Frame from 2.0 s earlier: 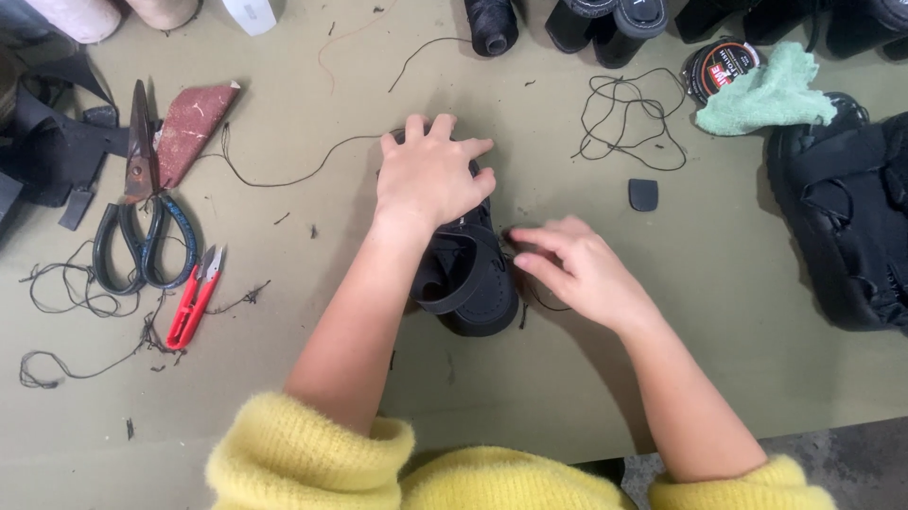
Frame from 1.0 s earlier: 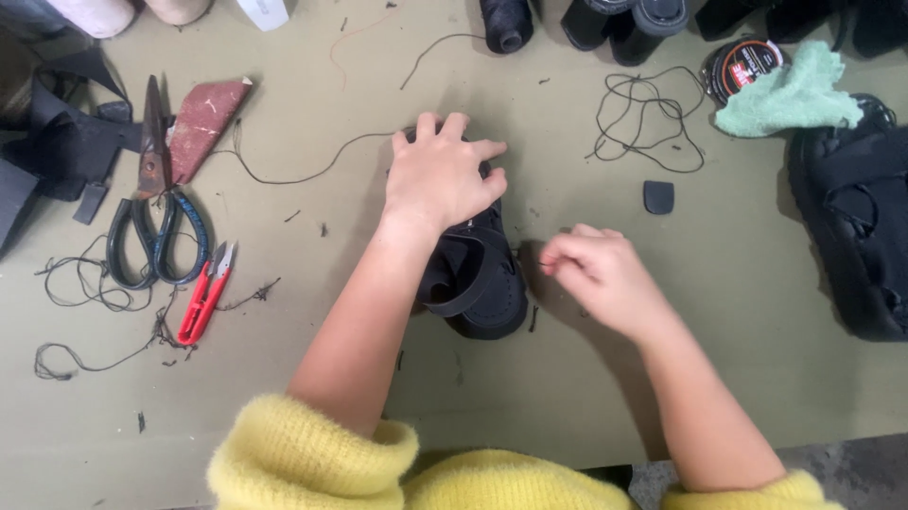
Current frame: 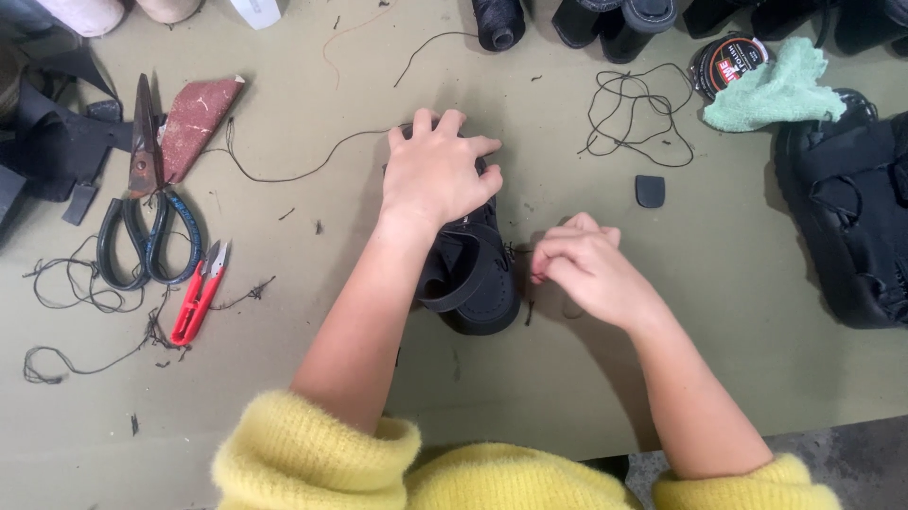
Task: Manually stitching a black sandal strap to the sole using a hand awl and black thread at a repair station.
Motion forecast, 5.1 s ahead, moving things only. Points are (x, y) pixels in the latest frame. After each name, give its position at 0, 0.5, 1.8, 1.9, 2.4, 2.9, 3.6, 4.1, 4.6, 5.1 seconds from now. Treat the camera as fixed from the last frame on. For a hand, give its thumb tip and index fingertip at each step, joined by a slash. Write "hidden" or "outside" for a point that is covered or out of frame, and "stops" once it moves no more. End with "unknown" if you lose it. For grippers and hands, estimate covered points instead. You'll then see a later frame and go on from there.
black stitching thread: (532, 272) (514, 261) (549, 261) (554, 269) (555, 235) (630, 311) (676, 320) (661, 316) (664, 317) (663, 329)
left hand: (490, 171)/(488, 153) (490, 172)/(491, 155) (495, 172)/(493, 163) (496, 173)/(492, 165) (498, 175)/(493, 155) (497, 172)/(490, 153) (495, 171)/(490, 153) (494, 170)/(490, 151) (493, 170)/(491, 151) (487, 155)/(475, 137)
right hand: (545, 258)/(536, 284) (517, 262)/(519, 269) (564, 257)/(569, 277) (581, 265)/(580, 285) (610, 283)/(618, 236) (750, 364)/(752, 357) (539, 304)/(550, 257) (533, 242)/(515, 244) (514, 245)/(510, 225) (515, 281)/(520, 261)

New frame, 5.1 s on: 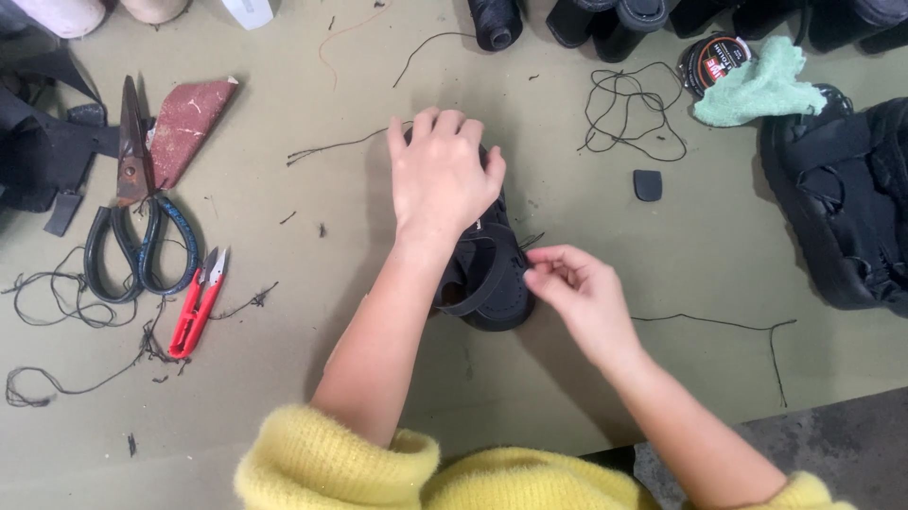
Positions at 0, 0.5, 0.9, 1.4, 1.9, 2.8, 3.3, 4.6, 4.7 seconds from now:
black strap sandal: (477, 235) (469, 215) (468, 218) (436, 214) (432, 212) (435, 211) (438, 208) (428, 213) (429, 213)
black stitching thread: (670, 317) (663, 313) (663, 313) (663, 313) (663, 313) (650, 300) (647, 302) (636, 300) (637, 300)
left hand: (491, 152)/(478, 135) (458, 263)/(474, 257) (468, 269)/(475, 249) (446, 265)/(447, 259) (434, 261)/(442, 238) (419, 297)/(411, 319) (404, 303)/(387, 322) (413, 310)/(433, 313) (411, 310)/(432, 315)
right hand: (525, 277)/(528, 256) (479, 311)/(524, 260) (477, 315)/(523, 261) (490, 262)/(504, 222) (489, 252)/(504, 221) (495, 246)/(537, 189) (500, 236)/(538, 175) (490, 253)/(530, 187) (491, 253)/(531, 187)

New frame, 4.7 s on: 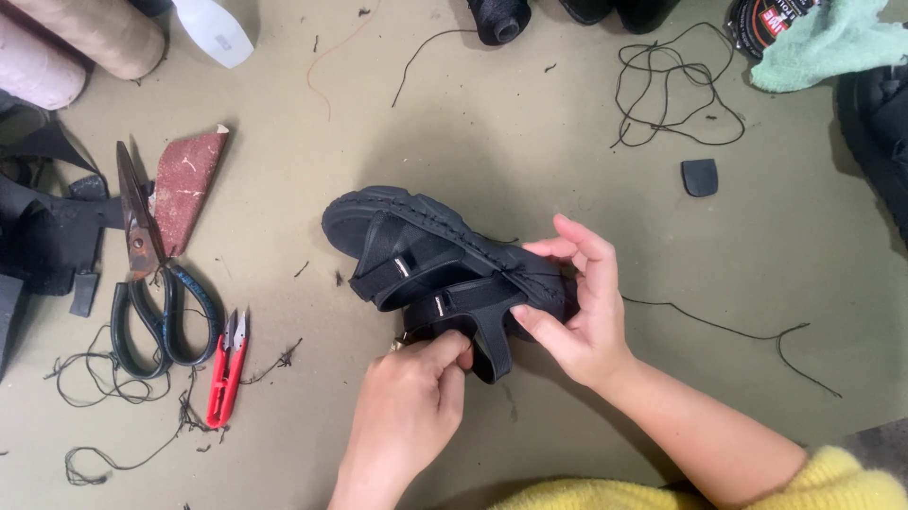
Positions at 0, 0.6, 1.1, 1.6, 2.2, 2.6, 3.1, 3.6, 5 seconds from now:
black strap sandal: (444, 268) (443, 268) (452, 264) (456, 276) (452, 291) (445, 292) (435, 303) (426, 294) (425, 302)
black stitching thread: (695, 316) (699, 320) (707, 329) (722, 341) (746, 346) (737, 358) (720, 369) (702, 352) (738, 371)
left hand: (439, 371)/(462, 373) (444, 363)/(474, 357) (453, 367)/(482, 356) (470, 415)/(484, 375) (462, 417)/(487, 376) (459, 420)/(489, 397) (476, 426)/(463, 452) (453, 389)/(442, 417) (486, 384)/(481, 417)
right hand: (520, 305)/(559, 225) (523, 299)/(511, 261) (526, 294)/(558, 211) (528, 305)/(536, 256) (554, 319)/(551, 288) (548, 311)/(512, 275) (514, 311)/(538, 226) (511, 301)/(492, 277) (480, 269)/(479, 267)

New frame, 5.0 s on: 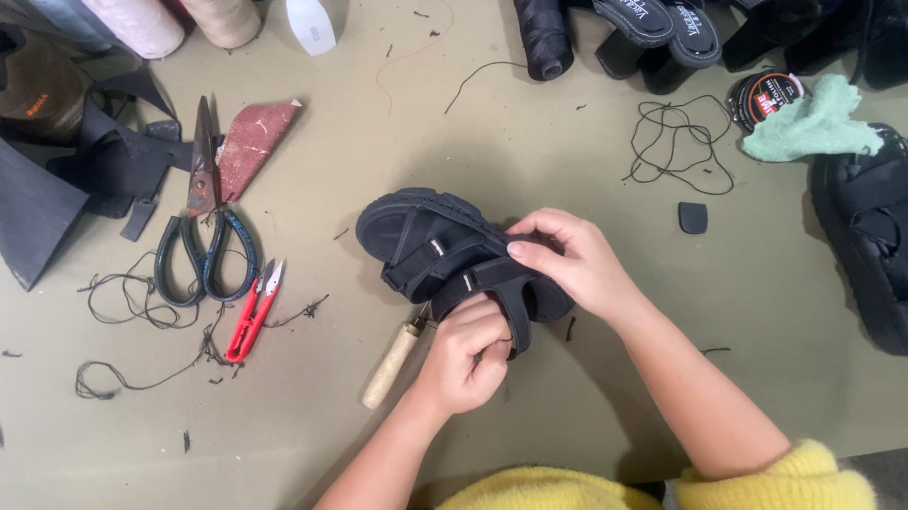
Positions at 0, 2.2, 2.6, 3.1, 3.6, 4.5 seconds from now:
black strap sandal: (460, 265) (487, 282) (496, 273) (496, 270) (502, 260) (501, 260)
wooden-handled awl: (394, 358) (394, 358) (401, 358) (359, 362) stops
black stitching thread: (714, 350) (686, 313) (697, 305) stops
left hand: (506, 334)/(495, 364) (299, 346)/(289, 295) (401, 382)/(396, 344) (512, 408)/(534, 398) (541, 307)/(534, 313) (542, 300)/(526, 313)
right hand: (511, 244)/(508, 245) (873, 307)/(865, 284) (531, 354)/(552, 310) (529, 348)/(563, 280) (530, 349)/(568, 272) (533, 349)/(569, 270)

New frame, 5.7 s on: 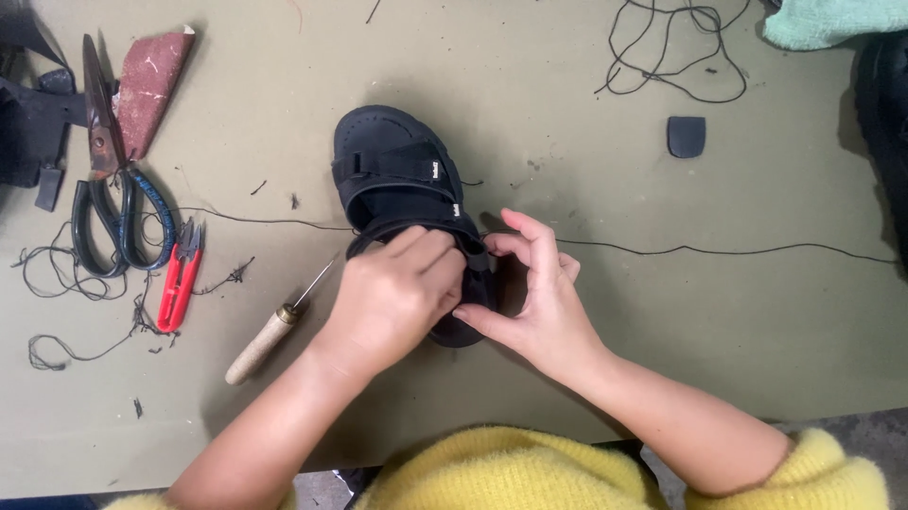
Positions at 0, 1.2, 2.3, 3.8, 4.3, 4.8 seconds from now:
black strap sandal: (411, 220) (408, 232) (414, 211) (377, 214) (379, 215) (395, 220)
wooden-handled awl: (271, 334) (271, 334) (349, 324) (386, 284) (391, 285) (400, 282)
left hand: (456, 267)/(444, 282) (357, 399)/(343, 411) (346, 347)/(354, 302) (337, 286)/(350, 291) (333, 301)/(356, 299) (355, 313)/(377, 286)
right hand: (459, 317)/(507, 216) (469, 304)/(500, 221) (475, 307)/(502, 232) (475, 300)/(472, 264) (478, 299)/(472, 264) (483, 314)/(463, 227)

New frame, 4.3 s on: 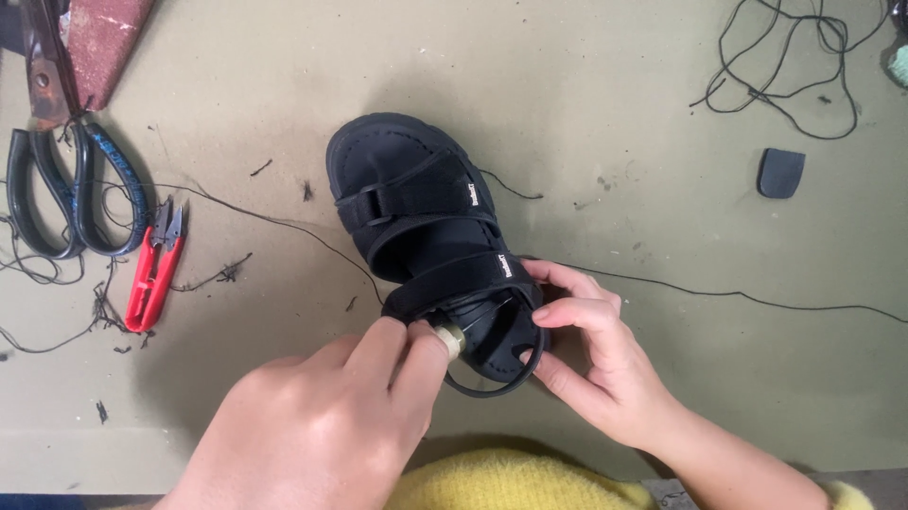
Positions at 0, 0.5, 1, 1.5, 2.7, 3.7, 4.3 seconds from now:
black strap sandal: (433, 248) (444, 254) (473, 242) (474, 228) (465, 313) (467, 312) (476, 299)
wooden-handled awl: (444, 341) (450, 331) (431, 343) (433, 339) (419, 420) (430, 403) (454, 391)
left hand: (373, 363)/(403, 363) (396, 374)/(426, 341) (421, 365)/(426, 301) (428, 368)/(427, 304) (415, 447)/(426, 394) (430, 415)/(456, 426) (447, 402)/(464, 420)
right hand: (532, 351)/(539, 319) (539, 371)/(525, 263) (553, 363)/(534, 245) (548, 353)/(529, 238) (523, 463)/(527, 272) (528, 454)/(532, 265) (543, 434)/(540, 252)

